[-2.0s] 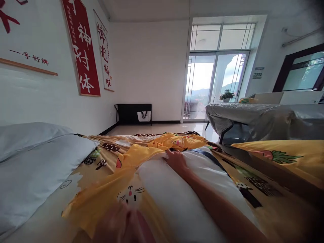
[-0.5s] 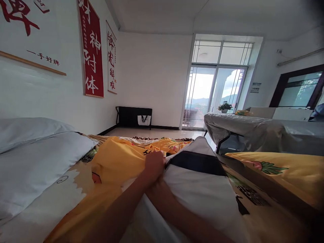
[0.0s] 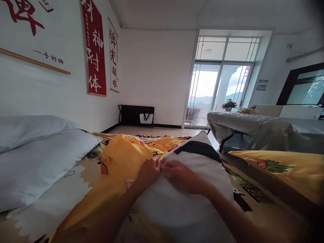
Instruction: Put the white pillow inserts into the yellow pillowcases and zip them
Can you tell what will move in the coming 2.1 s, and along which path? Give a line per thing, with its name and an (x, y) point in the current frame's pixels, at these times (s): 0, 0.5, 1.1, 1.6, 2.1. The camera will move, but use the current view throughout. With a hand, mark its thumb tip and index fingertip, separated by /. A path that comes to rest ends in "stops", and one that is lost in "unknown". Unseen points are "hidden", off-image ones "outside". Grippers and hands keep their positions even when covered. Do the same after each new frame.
white pillow insert with dark stripe: (185, 186) (197, 189) (194, 194) (193, 193) (188, 191)
yellow printed pillowcase: (116, 175) (123, 174) (134, 167) (134, 168) (136, 166)
left hand: (162, 162)/(161, 167) (176, 193)/(179, 189) (124, 141)/(121, 138) (125, 131)/(121, 123) (131, 146)/(132, 136)
right hand: (169, 175)/(160, 172) (141, 146)/(140, 150) (160, 131)/(162, 134) (170, 132)/(172, 138) (169, 139)/(172, 146)

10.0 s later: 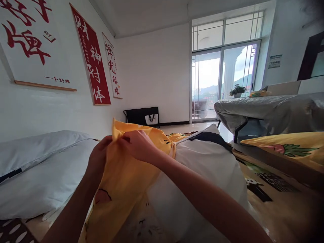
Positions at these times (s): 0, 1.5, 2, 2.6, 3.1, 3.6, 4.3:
yellow printed pillowcase: (127, 172) (125, 179) (124, 179) (129, 169) (130, 168) (127, 177) (124, 175)
right hand: (122, 140)/(127, 150) (120, 143)/(120, 140) (120, 149)/(125, 146) (124, 132)/(129, 130) (127, 134)/(138, 132) (118, 131)/(114, 131) (115, 125)/(116, 127)

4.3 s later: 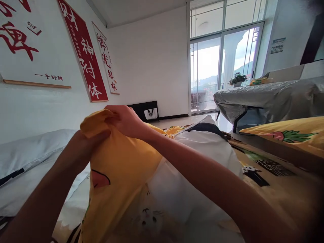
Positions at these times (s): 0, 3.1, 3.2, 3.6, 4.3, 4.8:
white pillow insert with dark stripe: (190, 175) (182, 173) (182, 173) (185, 173) (182, 168) (190, 165)
yellow printed pillowcase: (122, 169) (115, 157) (112, 157) (115, 155) (124, 146) (127, 156)
right hand: (109, 119)/(110, 122) (161, 117)/(170, 122) (160, 125)/(170, 129) (176, 114)/(177, 117) (176, 126)/(173, 126) (155, 177)/(153, 161)

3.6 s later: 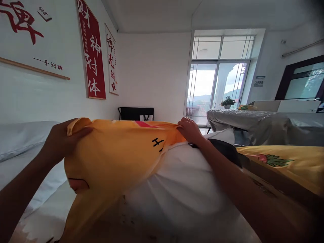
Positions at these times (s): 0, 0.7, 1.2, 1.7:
white pillow insert with dark stripe: (182, 186) (179, 180) (187, 178) (190, 184)
yellow printed pillowcase: (114, 159) (121, 150) (123, 161) hidden
left hand: (93, 129)/(88, 129) (148, 155)/(148, 151) (154, 152)/(155, 150) unknown
right hand: (180, 124)/(179, 127) (176, 136)/(173, 136) (150, 187)/(149, 169) (152, 170)/(153, 163)

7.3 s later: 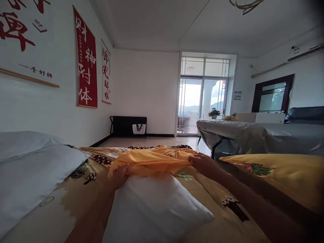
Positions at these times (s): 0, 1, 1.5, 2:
yellow printed pillowcase: (149, 163) (144, 195) (146, 191) (148, 187)
left hand: (125, 174)/(129, 164) outside unknown
right hand: (191, 162)/(189, 164) (227, 214)/(227, 223) unknown

